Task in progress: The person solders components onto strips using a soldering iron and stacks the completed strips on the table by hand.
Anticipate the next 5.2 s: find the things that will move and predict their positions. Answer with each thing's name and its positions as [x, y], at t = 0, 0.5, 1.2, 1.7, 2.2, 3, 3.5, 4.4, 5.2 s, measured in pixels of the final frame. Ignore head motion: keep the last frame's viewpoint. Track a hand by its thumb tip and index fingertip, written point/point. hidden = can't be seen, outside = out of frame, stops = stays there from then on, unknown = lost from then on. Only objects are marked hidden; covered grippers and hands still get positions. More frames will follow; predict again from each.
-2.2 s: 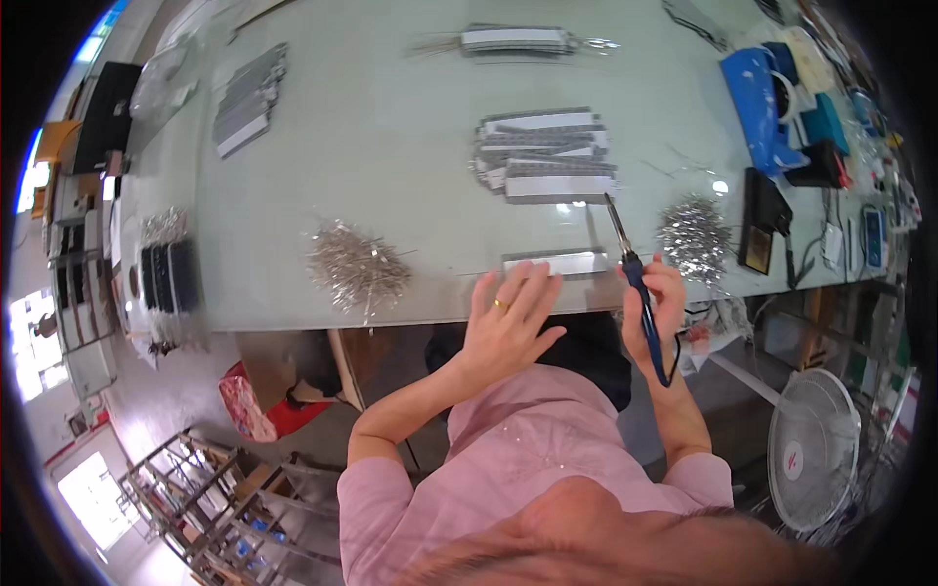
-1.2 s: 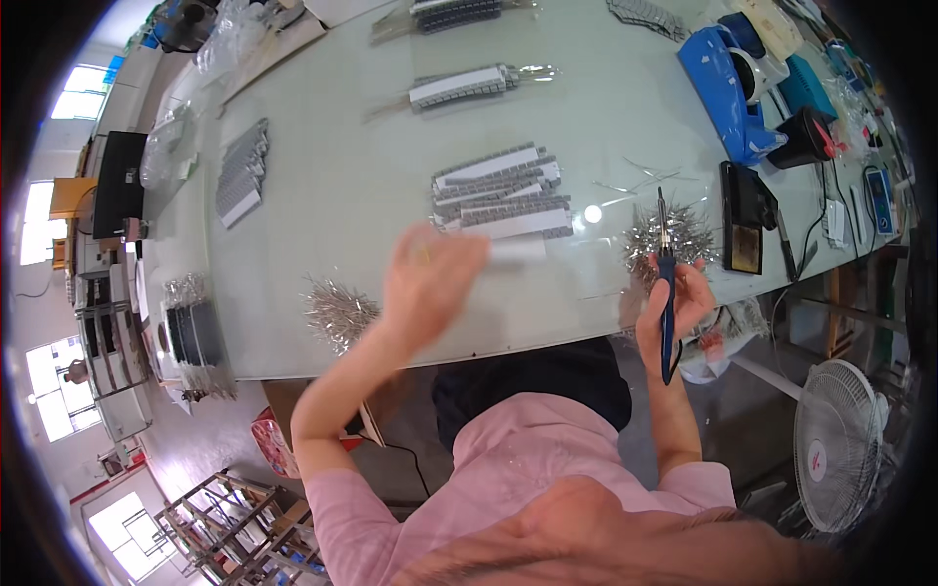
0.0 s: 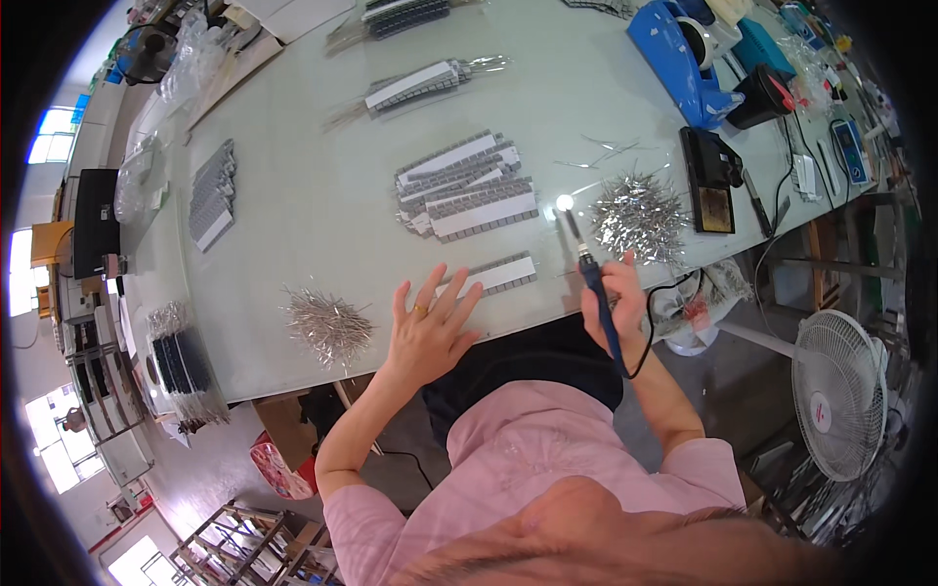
blue soldering iron: [592, 277] [626, 302] [611, 326] [640, 306] [542, 333] [511, 339] [565, 294] [605, 269] [597, 259]
grey and white solar cell strip: [487, 278] [496, 292] [502, 289] [503, 289] [503, 289] [503, 289] [503, 289] [484, 311] [409, 81]
left hand: [473, 332]/[481, 288] [503, 342]/[512, 302] [505, 341]/[517, 301] [401, 335]/[370, 304] [460, 344]/[433, 310] [466, 344]/[443, 307] [515, 351]/[507, 315] [492, 338]/[482, 306] [403, 85]/[409, 67]
right hand: [581, 289]/[601, 279] [624, 309]/[635, 292] [609, 333]/[615, 320] [642, 313]/[646, 300] [545, 345]/[548, 329] [513, 345]/[509, 334] [564, 298]/[569, 284] [590, 281]/[609, 271] [587, 271]/[605, 266]

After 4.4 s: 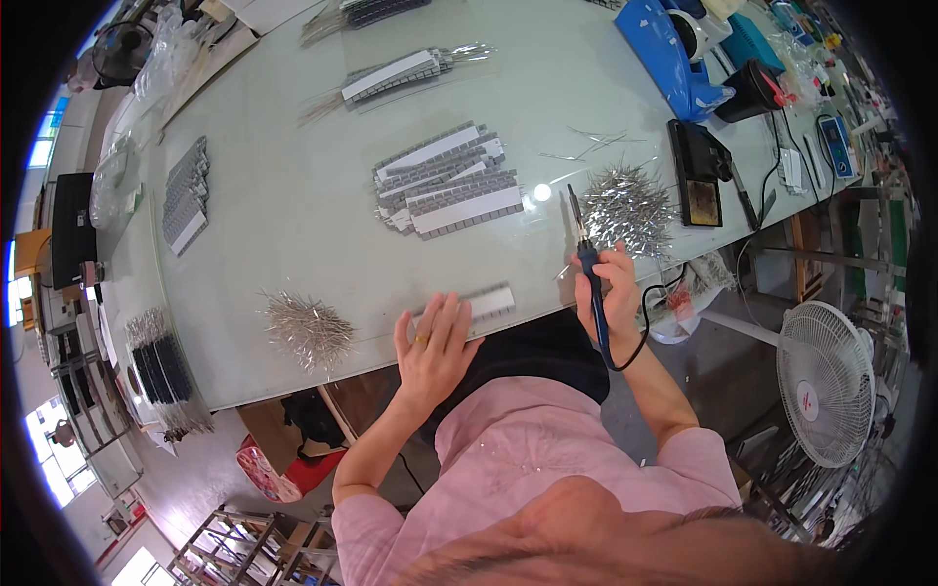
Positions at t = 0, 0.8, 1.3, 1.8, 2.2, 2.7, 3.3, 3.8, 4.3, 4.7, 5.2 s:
blue soldering iron: [591, 264] [582, 253] [581, 250] [570, 259] [569, 261] [599, 304] [593, 304] [591, 304] [590, 306] [591, 302] [604, 298]
grey and white solar cell strip: [466, 309] [386, 71] stops
grey and white solar cell strip: [467, 209] [467, 209] [466, 207] [469, 214] [472, 267] [470, 269] hidden hidden [474, 271] stops
left hand: [475, 335]/[464, 303] [380, 74]/[386, 56] [462, 277]/[461, 226] [463, 281]/[450, 226] [459, 334]/[452, 285] [484, 334]/[478, 281] unknown
right hand: [574, 276]/[595, 266] [572, 265]/[590, 261] [566, 263]/[587, 257] [555, 269]/[579, 263] [552, 274]/[581, 264] [599, 304]/[609, 300] [590, 305]/[600, 298] [587, 308]/[597, 297] [592, 314]/[599, 305] [595, 308]/[600, 300] [606, 307]/[613, 296]

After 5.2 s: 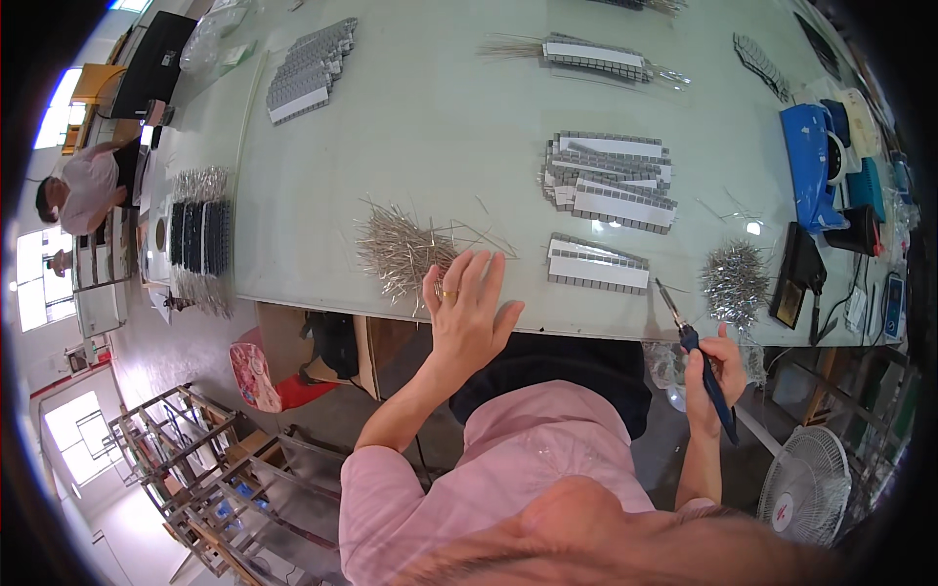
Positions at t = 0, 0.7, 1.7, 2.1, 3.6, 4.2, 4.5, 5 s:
blue soldering iron: [693, 346] [610, 331] [609, 313] [671, 309] [721, 297] [715, 304] [723, 308] [680, 328]
grey and white solar cell strip: [598, 271] [598, 271] [598, 271] [598, 271] [614, 147] [606, 59] [593, 55] [593, 55]
grey and white solar cell strip: [599, 253] [599, 253] [599, 253] [599, 253] [599, 253] [599, 253] [597, 319] [595, 289]
left hand: [512, 302]/[497, 256] [528, 310]/[524, 262] [533, 337]/[538, 310] [579, 341]/[593, 305] [612, 147]/[615, 155] [586, 100]/[609, 76] [564, 352]/[591, 318] [567, 338]/[594, 300]
right hand: [691, 354]/[702, 348] [607, 339]/[618, 330] [606, 320]/[616, 309] [673, 318]/[684, 308] [721, 303]/[733, 296] [710, 307]/[727, 302] [717, 321]/[737, 308] [657, 334]/[678, 337]

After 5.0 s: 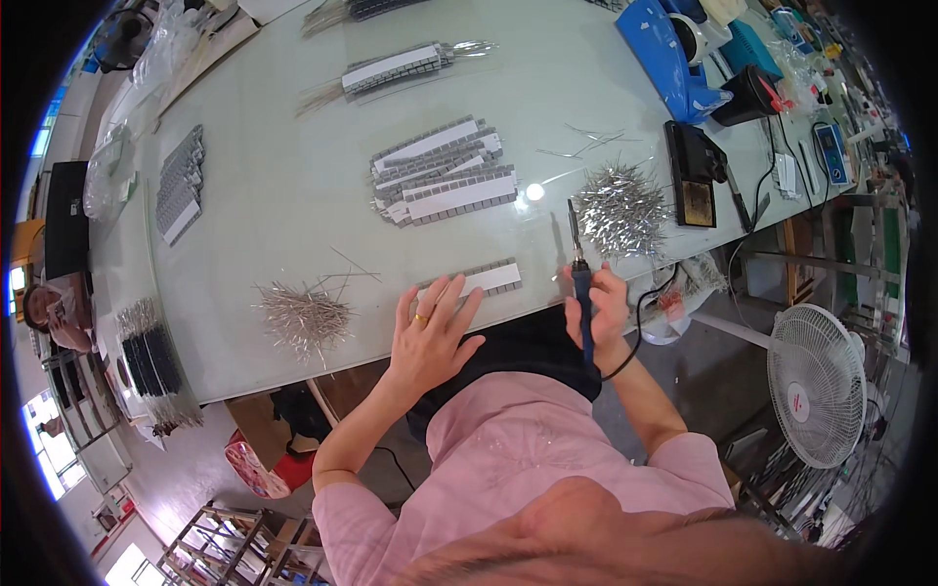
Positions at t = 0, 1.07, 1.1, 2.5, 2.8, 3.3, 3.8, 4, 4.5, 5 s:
blue soldering iron: [582, 281] [586, 304] [586, 304] [603, 296] [562, 298] [507, 315] [483, 314] [480, 314] [471, 321] [550, 274]
left hand: [475, 336]/[478, 292] [483, 329]/[479, 279] [483, 329]/[479, 279] [422, 316]/[393, 276] [405, 321]/[375, 282] [425, 331]/[397, 293] [431, 331]/[403, 290] [432, 331]/[405, 290] [427, 335]/[404, 298] [489, 337]/[470, 290]
right hand: [562, 296]/[583, 291] [586, 306]/[594, 301] [585, 306]/[593, 300] [604, 301]/[610, 292] [567, 304]/[572, 293] [511, 321]/[513, 308] [485, 319]/[487, 309] [483, 318]/[484, 308] [476, 326]/[472, 320] [559, 275]/[560, 265]

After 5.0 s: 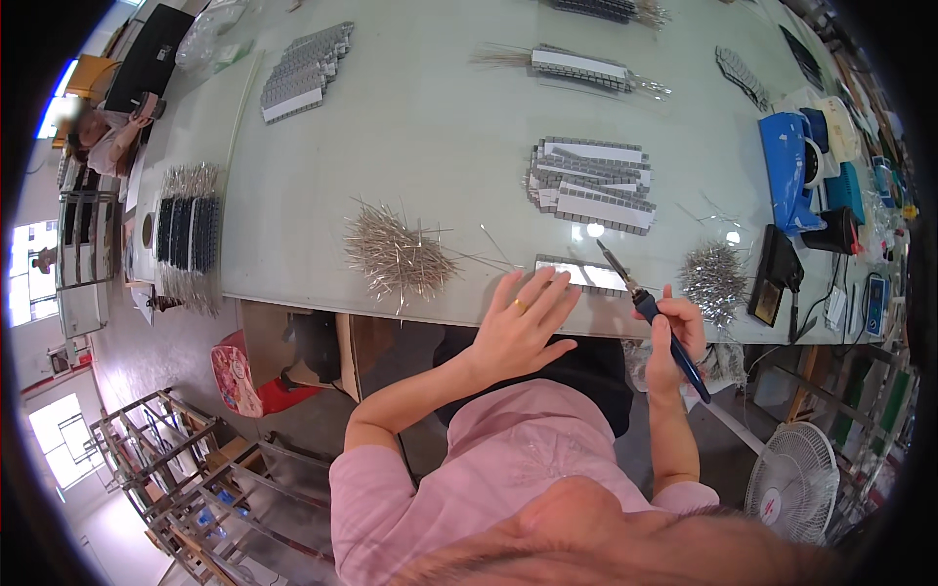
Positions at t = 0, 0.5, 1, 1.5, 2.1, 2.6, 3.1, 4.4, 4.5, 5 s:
blue soldering iron: [651, 311] [685, 310] [650, 325] [613, 333] [606, 328] [652, 325] [674, 326] [687, 296] [690, 299] [701, 304]
grey and white solar cell strip: [583, 275] [603, 313] [602, 293] [602, 293] [602, 293] [602, 293] [600, 294] [571, 64] stops
left hand: [567, 344]/[576, 295] [584, 341]/[606, 305] [519, 320]/[511, 267] [539, 327]/[533, 272] [541, 327]/[535, 269] [508, 323]/[498, 272] [591, 345]/[607, 294] [559, 68]/[572, 47] [572, 102]/[589, 75] [570, 229]/[593, 209]
right hand: [657, 315]/[662, 307] [691, 316]/[694, 308] [652, 331]/[659, 325] [609, 336]/[621, 329] [602, 332]/[612, 324] [655, 332]/[663, 326] [675, 332]/[682, 328] [687, 305]/[692, 299] [691, 307]/[696, 302] [695, 309]/[710, 300]

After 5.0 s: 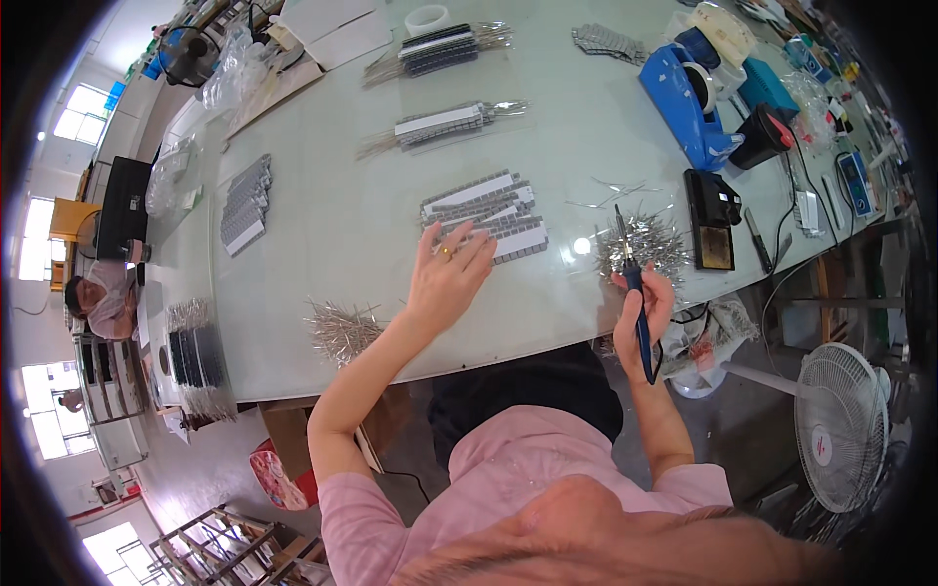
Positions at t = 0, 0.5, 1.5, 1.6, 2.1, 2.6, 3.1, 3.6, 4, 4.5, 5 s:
blue soldering iron: [635, 283] [622, 291] [612, 339] [612, 341] [609, 341] [608, 338] [631, 316] [611, 332] [625, 331] [610, 333] [608, 340]
grey and white solar cell strip: [497, 246] [500, 298] [499, 308] stops
left hand: [483, 268]/[493, 242] [478, 343]/[494, 314] [511, 352]/[509, 312] stops
right hand: [630, 290]/[643, 274] [607, 304]/[620, 290] [611, 342]/[621, 333] [610, 343]/[618, 335] [607, 342]/[615, 334] [606, 342]/[612, 333] [632, 308]/[636, 312] [611, 336]/[613, 326] [631, 331]/[635, 325] [612, 335]/[617, 328] [607, 343]/[612, 336]

